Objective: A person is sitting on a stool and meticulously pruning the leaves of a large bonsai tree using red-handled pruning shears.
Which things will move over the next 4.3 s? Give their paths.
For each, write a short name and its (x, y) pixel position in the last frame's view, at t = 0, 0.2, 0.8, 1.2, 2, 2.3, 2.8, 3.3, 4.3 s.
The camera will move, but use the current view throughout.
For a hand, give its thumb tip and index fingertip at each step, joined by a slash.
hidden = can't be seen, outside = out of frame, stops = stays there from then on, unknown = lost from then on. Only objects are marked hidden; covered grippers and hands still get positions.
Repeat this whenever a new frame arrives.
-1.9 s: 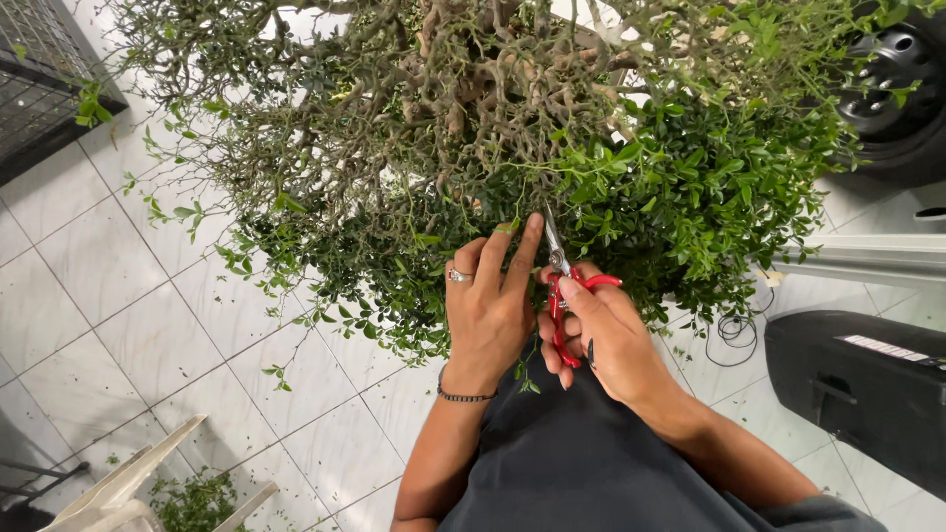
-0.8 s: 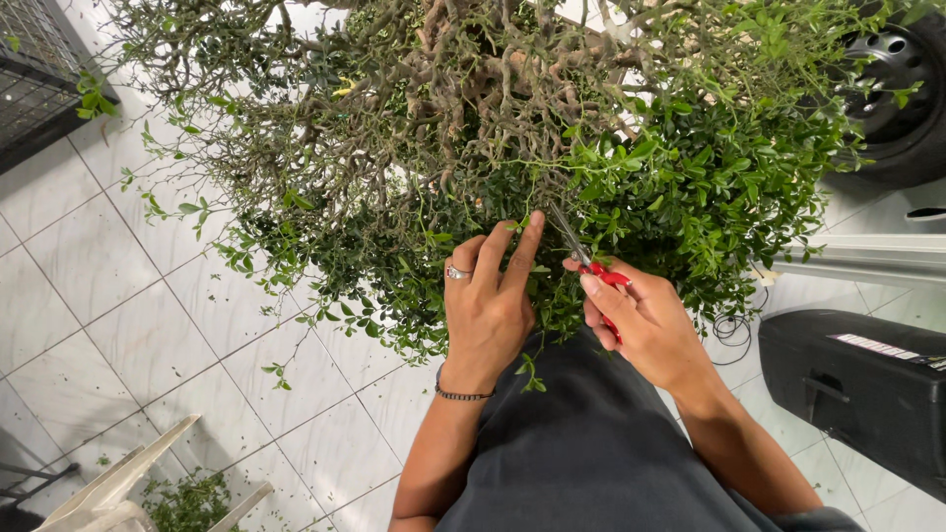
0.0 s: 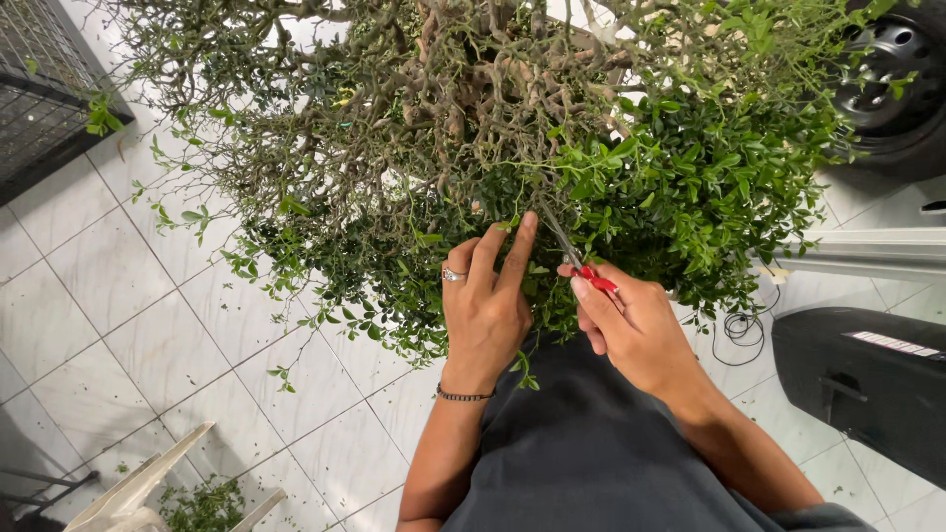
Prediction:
red-handled pruning shears: (585, 273) (583, 270) (576, 266) (578, 258) (574, 246) (579, 247) (579, 243) stops
right hand: (572, 286)/(577, 330) (569, 281)/(572, 331) (573, 281)/(555, 305) (587, 257)/(555, 285) (602, 229)/(568, 290) (608, 229)/(586, 294) (609, 226)/(592, 289) (609, 221)/(599, 281) (586, 228)/(565, 287)

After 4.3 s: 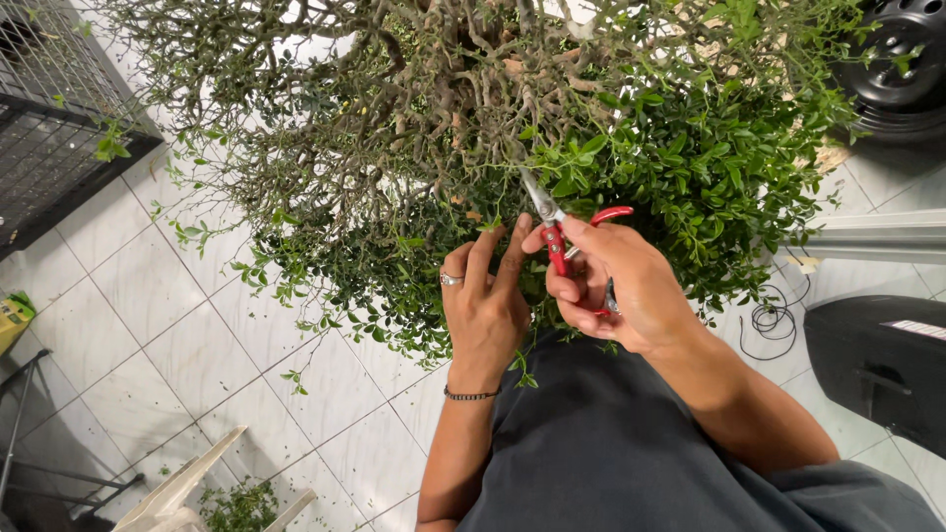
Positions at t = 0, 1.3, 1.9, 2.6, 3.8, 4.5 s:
red-handled pruning shears: (562, 232) (587, 251) (618, 261) (589, 264) (570, 261) (578, 273)
left hand: (499, 272)/(530, 228) (494, 277)/(536, 222) (510, 277)/(547, 220) (518, 275)/(551, 223) (521, 273)/(548, 224) (565, 277)/(548, 225)
right hand: (568, 224)/(552, 282) (610, 249)/(555, 279) (639, 275)/(594, 274) (614, 249)/(574, 308) (589, 236)/(583, 317) (588, 242)/(587, 329)

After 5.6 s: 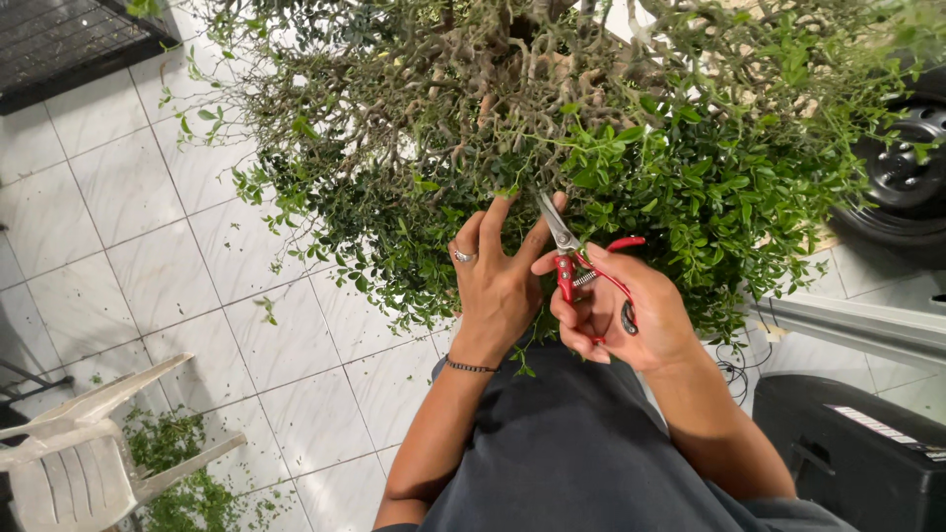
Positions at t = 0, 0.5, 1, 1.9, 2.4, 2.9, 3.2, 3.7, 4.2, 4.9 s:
red-handled pruning shears: (575, 259) (570, 241) (575, 248) (560, 238) (576, 274) (639, 250) (633, 248) (597, 230) (597, 223) (606, 244)
left hand: (525, 249)/(562, 209) (518, 247)/(555, 210) (516, 250)/(563, 208) (514, 250)/(554, 212) (513, 257)/(526, 202) (528, 256)/(548, 197) (535, 258)/(571, 207) (523, 264)/(564, 211) (518, 265)/(561, 208) (521, 263)/(564, 215)
right hand: (597, 246)/(557, 305) (584, 224)/(564, 290) (586, 239)/(564, 296) (561, 243)/(559, 278) (579, 291)/(558, 305) (628, 291)/(652, 238) (629, 285)/(659, 222) (598, 265)/(624, 209) (599, 256)/(622, 222) (605, 280)/(632, 221)

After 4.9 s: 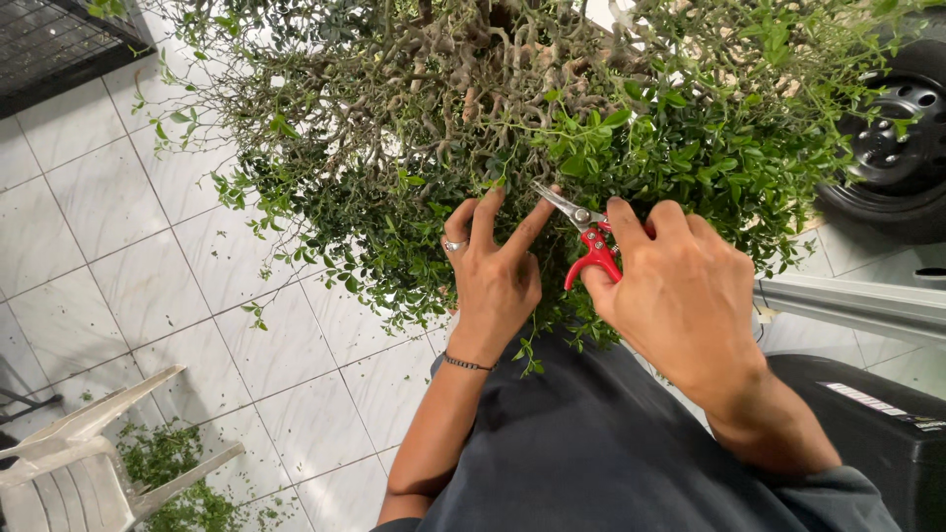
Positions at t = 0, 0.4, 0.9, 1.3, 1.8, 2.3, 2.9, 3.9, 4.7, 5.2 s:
red-handled pruning shears: (594, 235) (591, 223) (583, 231) (559, 230) (556, 233) (554, 244) (547, 238) (548, 232) (541, 218) (541, 226)
right hand: (594, 271)/(619, 210) (591, 250)/(615, 238) (582, 261)/(613, 247) (560, 266)/(590, 242) (564, 268)/(588, 228) (551, 255)/(543, 296) (560, 233)/(590, 311) (549, 224)/(559, 291) (543, 214)/(546, 275) (546, 218)/(539, 282)

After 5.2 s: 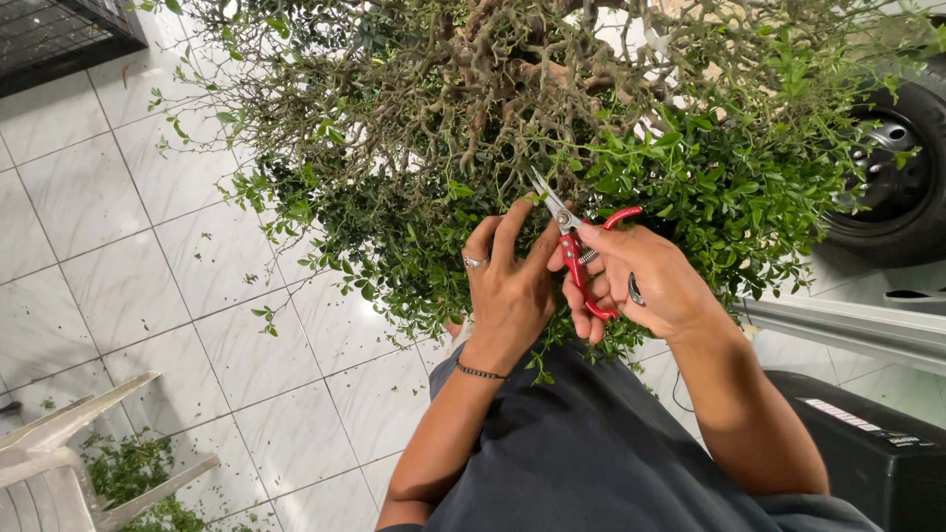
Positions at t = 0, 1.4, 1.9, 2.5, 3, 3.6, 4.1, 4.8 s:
right hand: (583, 232)/(571, 295) (578, 256)/(587, 256) (575, 244)/(585, 252) (579, 249)/(588, 255) (568, 262)/(590, 240) (570, 263)/(595, 240) (578, 272)/(611, 238) (576, 270)/(601, 226)

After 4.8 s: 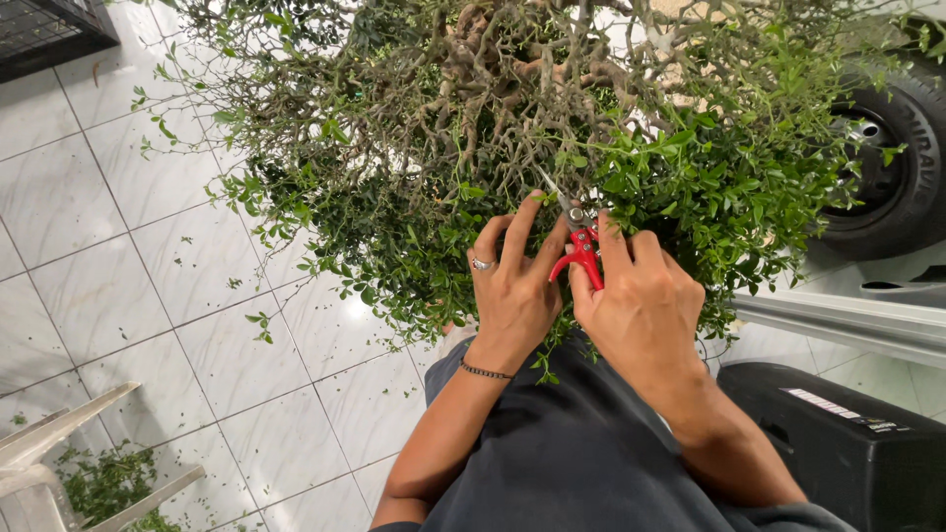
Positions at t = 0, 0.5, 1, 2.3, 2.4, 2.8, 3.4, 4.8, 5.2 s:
red-handled pruning shears: (582, 235) (583, 236) (585, 227) (602, 242) (594, 254) (668, 292) (627, 298) (640, 312) (650, 316)
left hand: (537, 262)/(572, 222) (537, 258)/(577, 219) (536, 258)/(574, 219) (529, 259)/(581, 215) (533, 258)/(581, 217) (505, 276)/(542, 213) (525, 243)/(516, 206) (516, 218)/(524, 190) (522, 209)/(528, 195)
right hand: (581, 271)/(606, 227) (585, 261)/(595, 261) (586, 236)/(597, 267) (601, 257)/(615, 307) (603, 276)/(607, 308) (673, 316)/(637, 326) (627, 312)/(608, 352) (637, 334)/(623, 314) (646, 338)/(635, 319)

